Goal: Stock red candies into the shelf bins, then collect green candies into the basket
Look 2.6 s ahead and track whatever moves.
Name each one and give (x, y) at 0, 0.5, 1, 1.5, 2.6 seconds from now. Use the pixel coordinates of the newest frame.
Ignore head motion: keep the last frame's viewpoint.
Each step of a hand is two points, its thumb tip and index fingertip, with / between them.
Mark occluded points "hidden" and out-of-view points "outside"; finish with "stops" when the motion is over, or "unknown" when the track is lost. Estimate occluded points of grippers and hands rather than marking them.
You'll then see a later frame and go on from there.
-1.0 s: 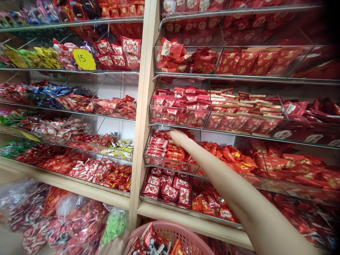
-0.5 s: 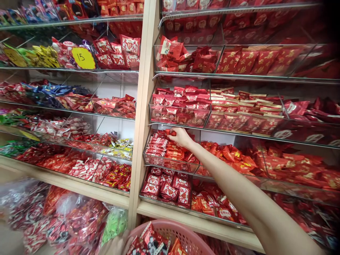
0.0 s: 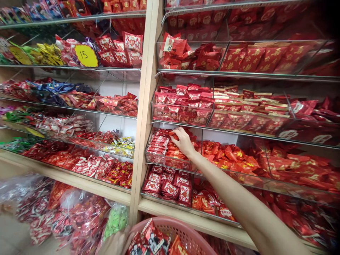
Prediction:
pink plastic basket: (165, 241) (167, 245) outside outside outside
small bunch of red candy packets: (174, 135) (179, 135) (224, 232) outside outside
left hand: (128, 240)/(132, 229) (129, 237)/(132, 229) (133, 233)/(132, 231) (133, 235)/(131, 231) (136, 236)/(134, 234)
right hand: (172, 136)/(170, 134) (177, 135)/(175, 134) (222, 236)/(221, 229) outside outside

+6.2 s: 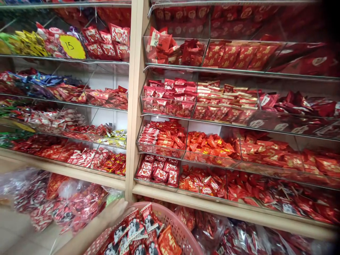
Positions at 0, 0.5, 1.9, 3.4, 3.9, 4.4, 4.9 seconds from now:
pink plastic basket: (146, 235) (150, 222) (149, 207) (151, 210) stops
left hand: (135, 205)/(129, 209) (146, 199)/(141, 206) (142, 198)/(137, 207) stops

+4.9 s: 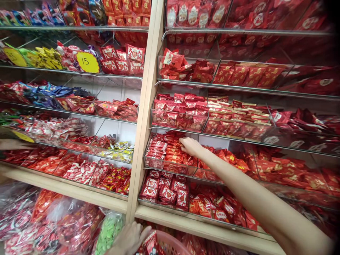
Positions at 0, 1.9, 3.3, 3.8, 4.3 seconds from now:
pink plastic basket: (158, 244) (158, 245) (155, 253) (156, 253) hidden
right hand: (184, 147)/(181, 145) (173, 157)/(175, 151) (176, 157)/(174, 151) (174, 157)/(177, 154) (172, 153)/(177, 150)

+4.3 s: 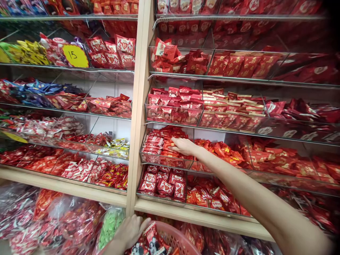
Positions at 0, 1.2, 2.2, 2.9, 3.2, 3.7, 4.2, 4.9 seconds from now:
pink plastic basket: hidden (155, 243) outside stops
handful of red candy packets: (175, 145) (180, 129) (176, 225) (177, 238) (174, 241) (166, 253) (170, 251) outside
right hand: (168, 148)/(173, 145) (177, 130)/(179, 131) (174, 216)/(169, 215) (168, 229)/(168, 241) (164, 243)/(162, 249) (161, 250)/outside (167, 234)/(162, 242) (170, 229)/(165, 239)

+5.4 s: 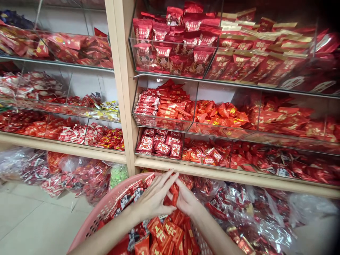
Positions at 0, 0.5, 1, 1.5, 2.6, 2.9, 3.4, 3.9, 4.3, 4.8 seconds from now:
pink plastic basket: (143, 224) (151, 244) (148, 247) (152, 237) (149, 195) (149, 194) (147, 194) stops
handful of red candy packets: (172, 196) (188, 222) outside (188, 246) hidden hidden hidden hidden hidden hidden
left hand: (171, 208)/(178, 174) (159, 175)/(160, 169) (150, 171)/(148, 177) (150, 171)/(148, 177) (148, 171)/(147, 179) stops
right hand: (171, 174)/(167, 176) (183, 228)/(179, 218) outside (192, 248)/(196, 248) (179, 105)/(176, 103) (177, 104)/(173, 99) (182, 91)/(180, 94) (181, 97)/(179, 99) (180, 111)/(177, 109) (160, 113)/(164, 111)

